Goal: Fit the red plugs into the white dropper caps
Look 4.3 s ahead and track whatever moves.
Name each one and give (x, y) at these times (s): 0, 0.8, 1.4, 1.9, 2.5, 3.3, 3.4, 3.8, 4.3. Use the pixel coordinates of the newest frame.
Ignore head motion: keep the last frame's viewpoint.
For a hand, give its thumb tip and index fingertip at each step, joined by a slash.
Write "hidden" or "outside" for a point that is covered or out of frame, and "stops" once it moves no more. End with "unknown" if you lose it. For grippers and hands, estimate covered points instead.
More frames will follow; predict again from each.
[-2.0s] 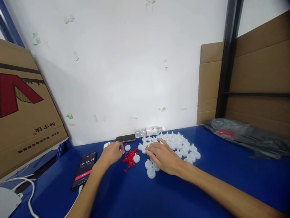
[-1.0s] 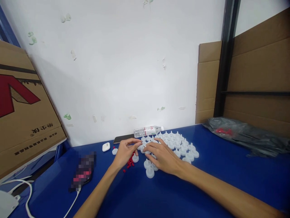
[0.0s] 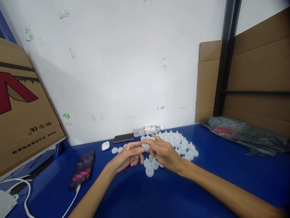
white dropper cap: (145, 147) (140, 144) (123, 148) (114, 150) (113, 158) hidden hidden hidden hidden
small red plug: hidden hidden (112, 135) (114, 144) (113, 151) hidden hidden hidden hidden
left hand: (144, 149)/(149, 144) (142, 147)/(146, 142) (114, 134)/(116, 141) (117, 145)/(115, 148) (120, 155)/(117, 154) (124, 151)/(125, 154) (125, 151)/(125, 154) (125, 153)/(126, 156) (122, 152)/(124, 154)
right hand: (154, 150)/(150, 158) (151, 152)/(146, 158) (147, 153)/(142, 149) (145, 158)/(138, 148) (143, 157)/(139, 147) (145, 156)/(141, 149) (145, 156)/(142, 150) (146, 157)/(144, 152) (146, 158)/(143, 149)

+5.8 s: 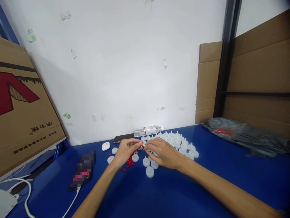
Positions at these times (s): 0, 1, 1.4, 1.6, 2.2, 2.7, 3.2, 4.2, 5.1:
white dropper cap: (145, 145) (135, 141) (131, 139) (121, 139) (120, 147) (119, 152) (118, 155) hidden hidden
white dropper cap: (135, 157) (135, 157) (135, 157) (135, 157) (135, 157) (135, 157) (135, 157) (136, 156) (140, 153)
left hand: (143, 142)/(143, 143) (145, 148)/(151, 147) (135, 140)/(136, 136) (128, 143)/(126, 136) (117, 144)/(119, 147) (122, 156)/(123, 150) (120, 158)/(123, 152) (122, 155)/(122, 156) (135, 153)/(135, 154)
right hand: (149, 152)/(143, 152) (149, 152)/(139, 153) (154, 145)/(146, 143) (152, 147)/(145, 146) (150, 152)/(142, 152) (149, 151)/(143, 153) (148, 151)/(142, 152) (136, 163)/(131, 157) (140, 161)/(135, 159)

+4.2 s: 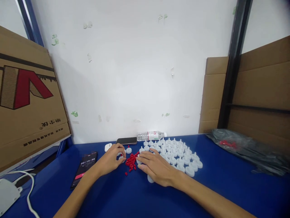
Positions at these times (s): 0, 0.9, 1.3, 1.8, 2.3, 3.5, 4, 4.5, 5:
white dropper cap: (139, 160) (143, 158) (138, 156) (132, 153) (125, 151) (124, 151) (123, 152) (121, 153) (119, 154)
white dropper cap: hidden hidden hidden hidden hidden hidden (149, 167) (148, 156) (146, 159)
small red plug: hidden hidden hidden hidden hidden hidden hidden (138, 153) (142, 157)
left hand: (126, 157)/(125, 159) (140, 156)/(140, 157) (140, 165)/(147, 153) (140, 158)/(143, 153) (127, 144)/(129, 149) (125, 155)/(125, 158) (126, 161)/(126, 164) (137, 152)/(137, 153) (143, 156)/(142, 156)
right hand: (140, 166)/(136, 161) (144, 165)/(140, 163) (146, 169)/(136, 170) (144, 167)/(136, 164) (148, 170)/(145, 172) (148, 165)/(150, 168) (146, 170)/(143, 165) (151, 160)/(142, 157) (153, 166)/(144, 163)

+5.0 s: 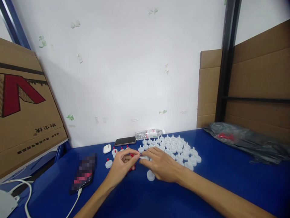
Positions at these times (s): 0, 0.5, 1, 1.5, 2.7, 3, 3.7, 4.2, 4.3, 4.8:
white dropper cap: (144, 158) (145, 157) (141, 165) (140, 162) (121, 152) (120, 153) (122, 162) (122, 166) stops
small red plug: (139, 157) (139, 157) (139, 168) (138, 166) hidden hidden hidden hidden hidden hidden
left hand: (140, 156)/(140, 156) (140, 157)/(139, 154) (139, 171)/(146, 159) (140, 169)/(144, 160) (129, 148)/(131, 152) (128, 149)/(130, 150) (126, 158)/(127, 159) (126, 169)/(125, 171) (126, 173)/(125, 172) (128, 174)/(127, 174)
right hand: (152, 165)/(142, 163) (151, 160)/(140, 160) (144, 169)/(140, 171) (146, 167)/(139, 168) (150, 159)/(145, 158) (150, 155)/(147, 155) (151, 156)/(154, 162) (151, 159)/(146, 158) (150, 159)/(145, 158) (147, 168)/(150, 165)

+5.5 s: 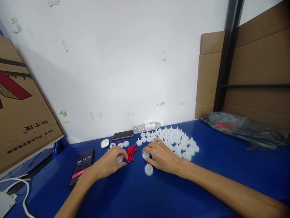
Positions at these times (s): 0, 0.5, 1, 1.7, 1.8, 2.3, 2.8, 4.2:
white dropper cap: (146, 155) (145, 152) (143, 153) (143, 152) (143, 152) (137, 158) (127, 144) hidden
small red plug: hidden hidden (139, 151) (138, 150) (138, 150) (136, 162) hidden hidden
left hand: (125, 163)/(126, 160) (128, 155)/(129, 156) (137, 153)/(141, 151) (137, 152)/(141, 152) (137, 152)/(140, 151) (140, 168)/(148, 156) (128, 143)/(131, 138) (102, 150)/(107, 149)
right hand: (146, 157)/(145, 155) (145, 155)/(141, 150) (142, 157)/(142, 153) (142, 156)/(140, 150) (142, 156)/(140, 150) (140, 163)/(136, 157) (144, 154)/(138, 151) (145, 164)/(139, 165)

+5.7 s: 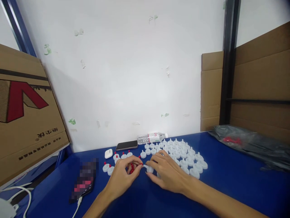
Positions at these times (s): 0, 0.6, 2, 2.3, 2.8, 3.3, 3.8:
white dropper cap: (150, 168) (149, 168) (142, 173) (142, 173) (143, 169) (144, 144) (138, 151)
small red plug: (142, 165) (144, 167) (144, 177) (144, 178) (145, 172) (141, 142) (137, 147)
left hand: (141, 165)/(143, 166) (145, 167)/(143, 169) (148, 183)/(152, 167) (149, 183)/(152, 168) (149, 175)/(151, 161) (126, 158)/(128, 159) (134, 174)/(137, 172)
right hand: (148, 173)/(146, 167) (147, 174)/(144, 165) (145, 175)/(141, 169) (145, 175)/(141, 169) (146, 171)/(143, 171) (141, 145)/(140, 145) (140, 144)/(141, 144)

